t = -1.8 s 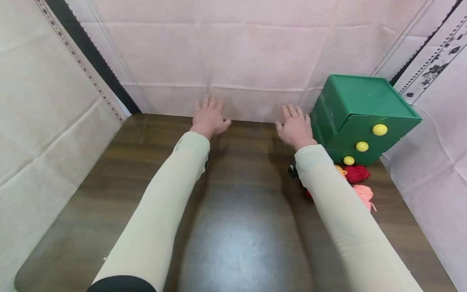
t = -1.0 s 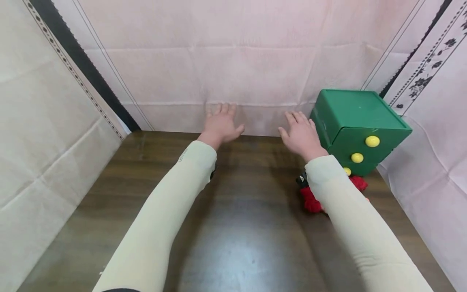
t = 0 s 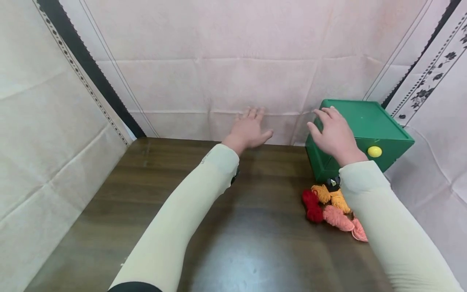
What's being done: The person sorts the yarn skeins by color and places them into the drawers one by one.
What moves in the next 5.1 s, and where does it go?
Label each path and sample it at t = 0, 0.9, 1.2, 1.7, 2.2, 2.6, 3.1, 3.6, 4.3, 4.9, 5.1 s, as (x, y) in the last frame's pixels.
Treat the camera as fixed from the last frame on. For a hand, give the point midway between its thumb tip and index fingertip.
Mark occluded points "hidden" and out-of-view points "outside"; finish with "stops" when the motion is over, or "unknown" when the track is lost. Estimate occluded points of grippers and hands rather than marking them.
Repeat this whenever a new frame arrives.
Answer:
left hand: (268, 118) (291, 120) (300, 122) (313, 124) (325, 126) (332, 130) (339, 134) (344, 135) (350, 136) (347, 136) (343, 135)
right hand: (312, 116) (339, 113) (348, 115) (362, 116) (373, 120) (383, 122) (392, 127) (393, 131) (386, 138) (384, 137) (379, 136)

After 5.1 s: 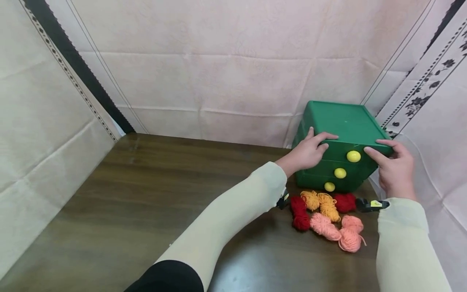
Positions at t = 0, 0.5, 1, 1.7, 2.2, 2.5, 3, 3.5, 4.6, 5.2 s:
green three-drawer cabinet: (337, 144) (332, 141) (317, 137) (292, 137) (276, 136) (266, 136) (254, 136) (247, 137) stops
left hand: (332, 141) (322, 137) (306, 133) (279, 133) unknown
right hand: (370, 144) (364, 139) (348, 137) (321, 139) (302, 137) (291, 136) (277, 136) (271, 135) (270, 136) (261, 139)

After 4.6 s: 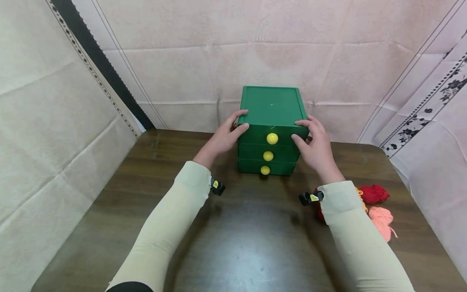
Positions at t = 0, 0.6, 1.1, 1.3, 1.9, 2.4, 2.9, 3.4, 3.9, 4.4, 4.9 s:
green top drawer with yellow knob: (272, 135) (272, 135) (272, 135) (274, 135) (273, 136) (273, 136) (273, 139) (273, 142) (273, 144) (273, 146) (273, 148)
left hand: (246, 116) (244, 103) (249, 107) stops
right hand: (293, 128) (285, 131) (269, 140) (267, 140) (267, 139) (267, 141) (266, 145) (266, 150) (266, 154) (266, 158) (266, 162)

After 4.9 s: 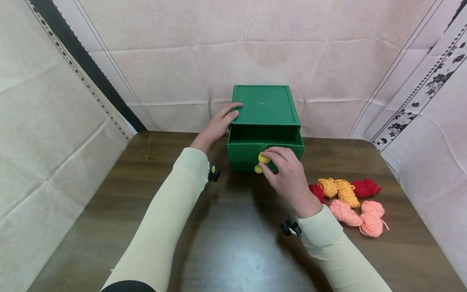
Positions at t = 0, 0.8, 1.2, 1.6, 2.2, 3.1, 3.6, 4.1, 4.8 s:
right hand: (257, 160) (262, 164) (270, 167) (279, 171) (292, 175) (302, 185) (307, 188) (311, 190) (311, 192)

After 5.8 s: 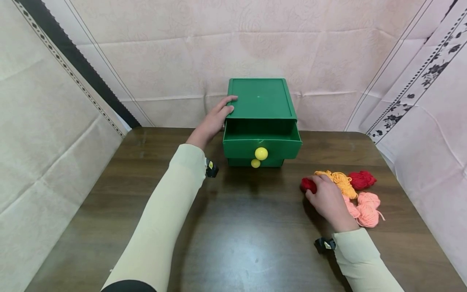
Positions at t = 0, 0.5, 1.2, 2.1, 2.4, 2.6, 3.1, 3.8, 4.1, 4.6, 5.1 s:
red yarn skein: (309, 186) (309, 181) (310, 173) (315, 162) (315, 158) (316, 155) (316, 148) (313, 140) (311, 137) (302, 132) (295, 127)
right hand: (306, 185) (303, 181) (304, 173) (309, 160) (309, 155) (311, 152) (311, 144) (308, 138) (305, 134) (297, 133) (291, 129)

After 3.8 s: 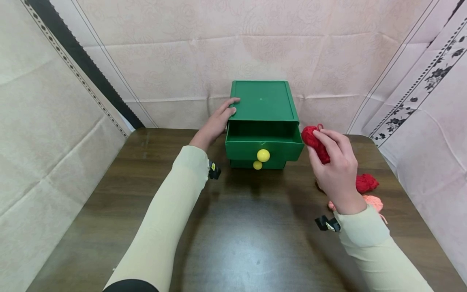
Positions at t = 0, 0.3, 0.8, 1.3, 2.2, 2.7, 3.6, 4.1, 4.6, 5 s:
red yarn skein: (315, 142) (314, 139) (304, 134) (298, 129) (291, 115) (289, 108) (276, 125) (275, 129) (275, 139) (275, 139)
right hand: (310, 140) (308, 136) (299, 135) (294, 130) (288, 119) (284, 112) (275, 130) (275, 134) stops

